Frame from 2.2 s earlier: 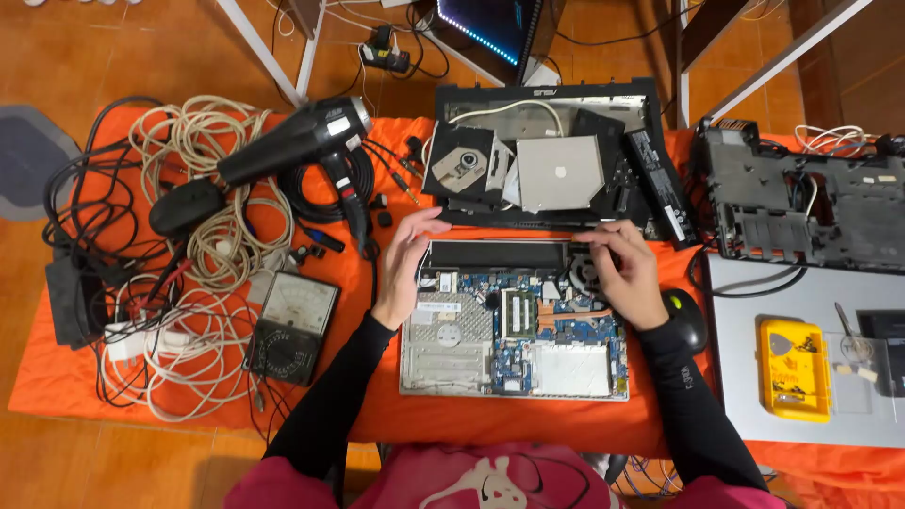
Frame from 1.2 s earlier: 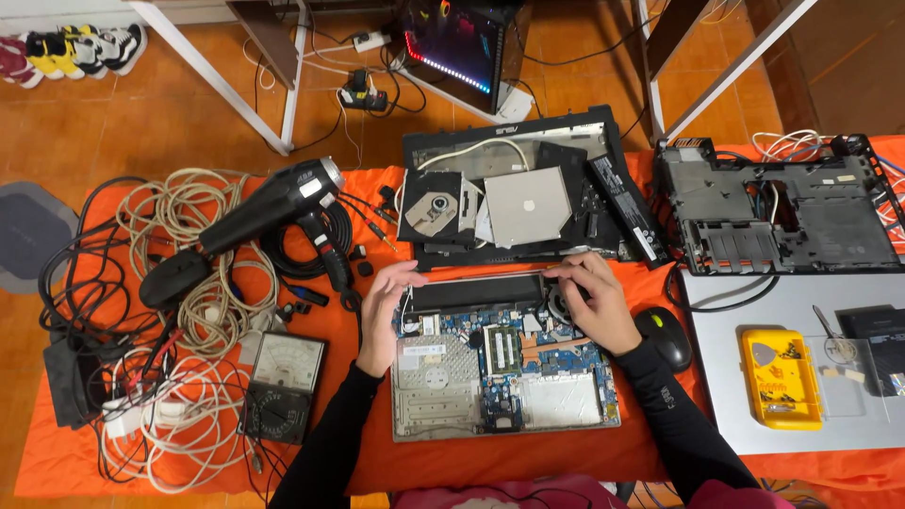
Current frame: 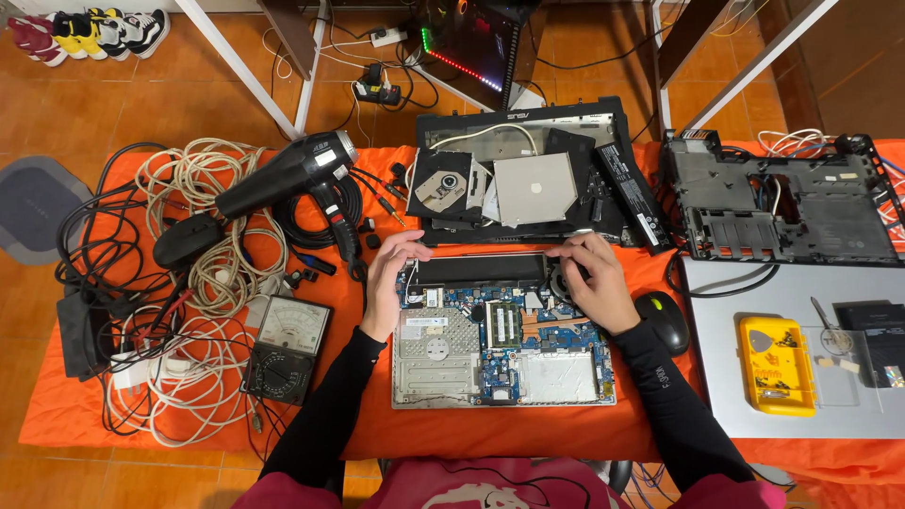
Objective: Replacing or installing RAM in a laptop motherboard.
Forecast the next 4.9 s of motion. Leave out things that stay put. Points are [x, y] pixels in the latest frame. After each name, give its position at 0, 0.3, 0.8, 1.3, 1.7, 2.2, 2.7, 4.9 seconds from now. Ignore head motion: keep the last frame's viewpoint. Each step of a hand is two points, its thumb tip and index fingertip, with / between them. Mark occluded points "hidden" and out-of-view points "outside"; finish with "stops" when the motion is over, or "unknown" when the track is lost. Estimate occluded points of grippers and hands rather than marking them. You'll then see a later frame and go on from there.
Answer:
left hand: [399, 252]/[421, 236] [397, 252]/[421, 237] [397, 251]/[419, 235] [398, 253]/[416, 233] [395, 253]/[415, 237] [394, 252]/[416, 237] [401, 247]/[416, 230] [427, 243]/[441, 228]
right hand: [566, 260]/[552, 253] [565, 260]/[551, 253] [566, 260]/[552, 253] [562, 263]/[548, 254] [563, 262]/[548, 254] [565, 265]/[550, 255] [620, 268]/[628, 245] unknown

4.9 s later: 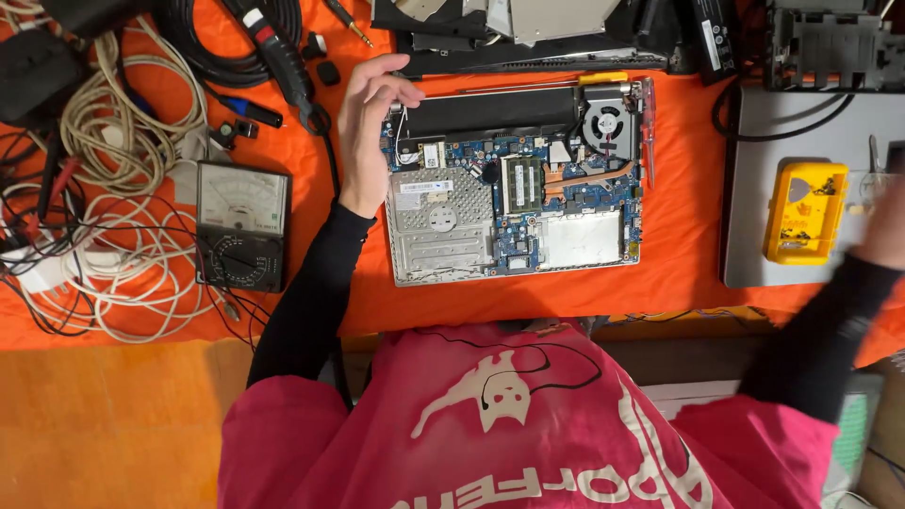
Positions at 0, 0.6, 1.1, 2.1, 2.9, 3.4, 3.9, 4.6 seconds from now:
left hand: [382, 92]/[402, 64] [353, 76]/[377, 43] [390, 92]/[380, 52] [370, 99]/[378, 78] [382, 111]/[390, 96] [380, 116]/[384, 103] [374, 112]/[383, 107] [387, 119]/[391, 110]

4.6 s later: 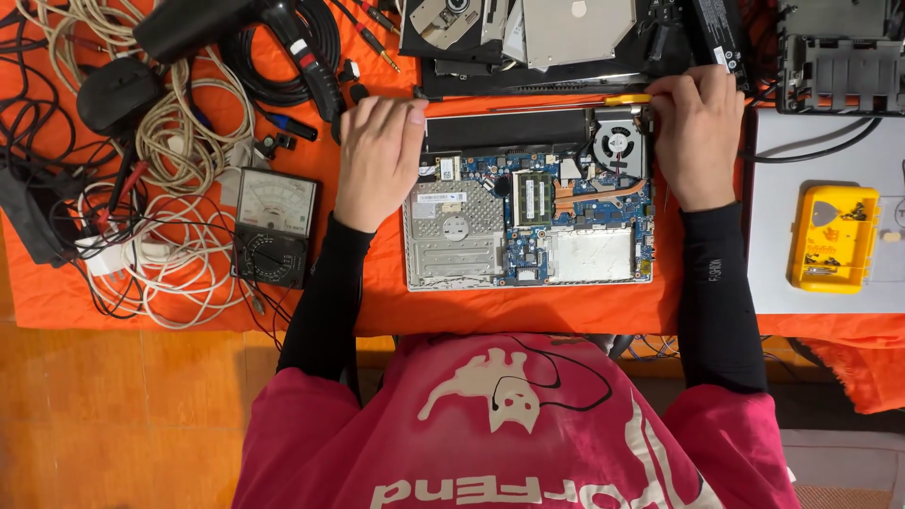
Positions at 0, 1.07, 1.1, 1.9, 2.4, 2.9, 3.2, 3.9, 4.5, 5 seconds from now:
yellow and red long screwdriver: [585, 103] [554, 100] [550, 100] [539, 105] [531, 109] [526, 108] [519, 113] [457, 116] [448, 119] [444, 89]
left hand: [416, 114]/[421, 106] [480, 145]/[475, 110] [479, 144]/[475, 110] [466, 127]/[465, 91] [457, 123]/[454, 97] [434, 110]/[440, 88] [420, 115]/[422, 103] [397, 111]/[400, 91] [405, 121]/[395, 117] [378, 94]/[381, 98]
right hand: [662, 100]/[661, 101] [639, 81]/[634, 86] [639, 81]/[631, 86] [572, 97]/[612, 77] [575, 105]/[592, 89] [575, 96]/[587, 90] [575, 90]/[590, 88] [543, 125]/[534, 99] [542, 138]/[530, 110] [565, 130]/[560, 98]

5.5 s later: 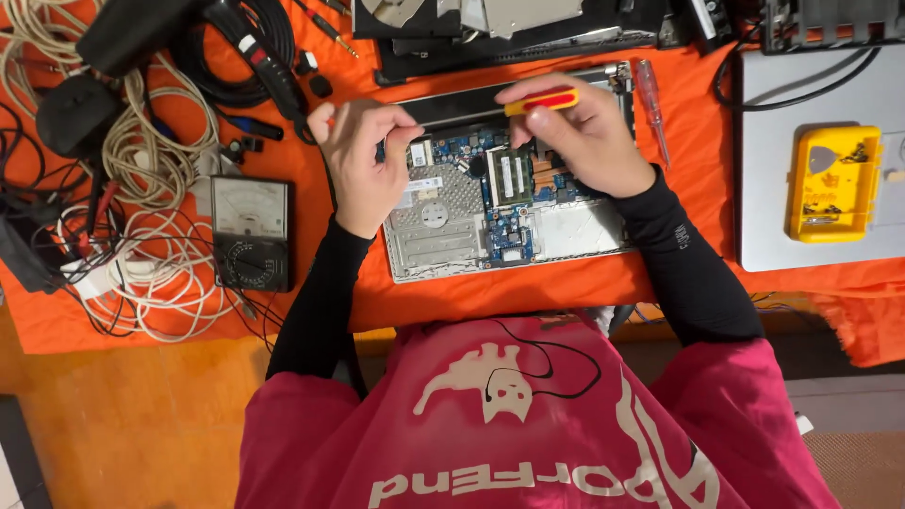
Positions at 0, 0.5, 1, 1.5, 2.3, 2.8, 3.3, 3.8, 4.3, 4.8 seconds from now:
yellow and red long screwdriver: [492, 113] [534, 89] [749, 112] [739, 174] [705, 163] [704, 154] hidden hidden hidden hidden
clear red tester screwdriver: [652, 107] [652, 107] [652, 107] [652, 107] [652, 107] [652, 107] [673, 108] [695, 108] [643, 120] [616, 103]
left hand: [409, 119]/[406, 124] [417, 120]/[408, 117] [400, 120]/[387, 121] [503, 217]/[490, 141] [499, 228]/[483, 134] [506, 236]/[497, 135] [508, 279]/[519, 156] [501, 271]/[519, 164] [495, 264]/[514, 161] [495, 263]/[512, 157]
right hand: [531, 120]/[505, 98] [595, 74]/[572, 80] [753, 148]/[754, 153] [740, 211]/[739, 209] [717, 203]/[725, 188] [700, 197]/[703, 182] [656, 86]/[683, 60] [730, 56]/[704, 34] [666, 81]/[643, 50] [661, 70]/[660, 54]

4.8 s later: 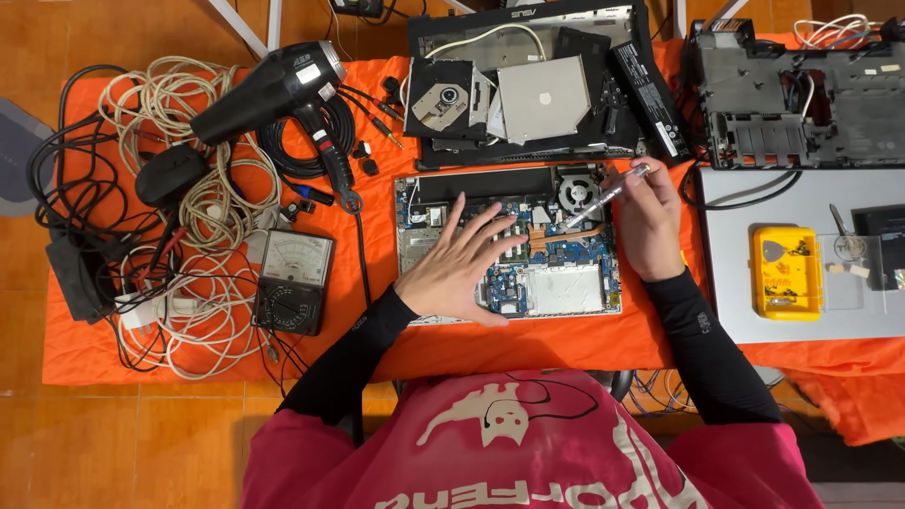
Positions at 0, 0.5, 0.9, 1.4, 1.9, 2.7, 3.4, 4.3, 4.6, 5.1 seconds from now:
clear red tester screwdriver: [601, 198] [594, 193] [576, 183] [546, 220] [561, 254] [557, 274] [556, 278] stops
left hand: [504, 329]/[519, 237] [502, 327]/[515, 235] [505, 316]/[508, 231] [504, 290]/[498, 227] [498, 286]/[489, 229] [498, 282]/[490, 237] stops
right hand: [632, 178]/[631, 168] [620, 170]/[621, 162] [616, 171]/[622, 171] [585, 214]/[566, 205] [558, 269]/[559, 251] [553, 285]/[539, 273] [551, 291]/[538, 277] [548, 295]/[537, 280] stops

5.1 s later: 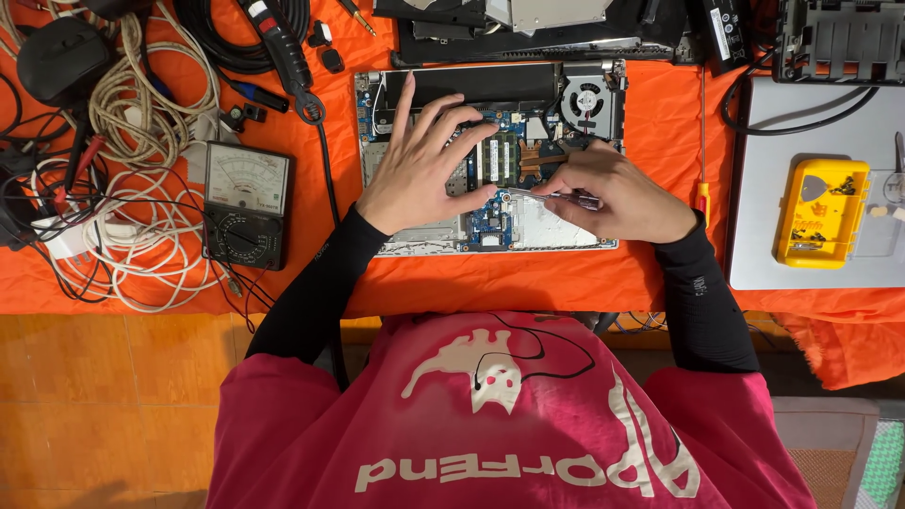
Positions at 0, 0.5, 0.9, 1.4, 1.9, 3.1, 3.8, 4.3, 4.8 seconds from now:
clear red tester screwdriver: [560, 197] [561, 197] [563, 194] [564, 197] [563, 197] [647, 84] [638, 113] [630, 138] [630, 138]
green RAM module: [498, 160] [498, 160] [498, 160] [498, 160] [501, 158] [485, 165] [444, 113] [471, 144] [482, 150]
right hand: [548, 213]/[539, 199] [549, 215]/[541, 203] [551, 211]/[543, 196] [551, 215]/[542, 203] [554, 214]/[542, 201] [643, 98]/[648, 74] [609, 111]/[616, 91] [494, 175]/[504, 125] [499, 174]/[520, 136]

